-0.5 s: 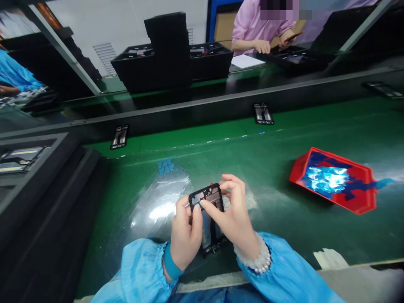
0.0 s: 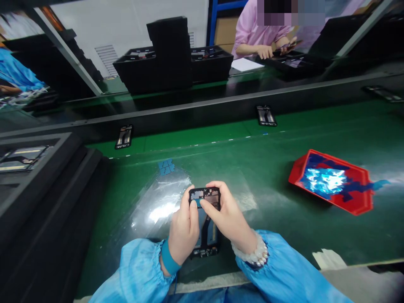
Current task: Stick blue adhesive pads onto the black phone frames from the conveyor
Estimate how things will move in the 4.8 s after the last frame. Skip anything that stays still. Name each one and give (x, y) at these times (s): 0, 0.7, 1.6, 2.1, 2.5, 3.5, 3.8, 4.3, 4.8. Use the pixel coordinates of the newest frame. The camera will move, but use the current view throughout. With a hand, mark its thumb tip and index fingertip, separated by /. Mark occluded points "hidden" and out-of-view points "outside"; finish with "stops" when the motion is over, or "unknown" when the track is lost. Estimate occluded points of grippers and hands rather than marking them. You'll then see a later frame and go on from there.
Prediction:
black phone frame: (205, 222) (208, 227) (202, 230) (203, 229) (207, 230) (204, 228) (205, 232) (206, 238) (205, 242)
left hand: (193, 203)/(193, 187) (202, 217)/(189, 184) (202, 213)/(195, 186) (201, 213)/(195, 186) (202, 214)/(197, 188) (200, 213)/(192, 186) (200, 213)/(191, 186) (204, 216)/(196, 188) (205, 220)/(199, 190)
right hand: (204, 200)/(206, 187) (205, 199)/(208, 189) (203, 202)/(200, 203) (351, 167)/(348, 177) (240, 206)/(228, 196) (217, 212)/(202, 201) (212, 213)/(199, 201) (211, 209)/(198, 206) (212, 208)/(199, 208)

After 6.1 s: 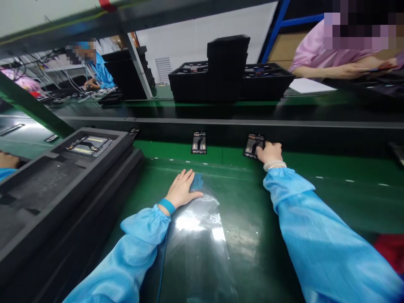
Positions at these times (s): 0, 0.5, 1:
clear plastic sheet with blue pads: (198, 229) (190, 235) (194, 239)
left hand: (201, 194)/(196, 174) (196, 188)/(197, 183) (200, 195)/(200, 183)
right hand: (249, 143)/(249, 138) (198, 178)/(195, 180) (202, 186)/(201, 190)

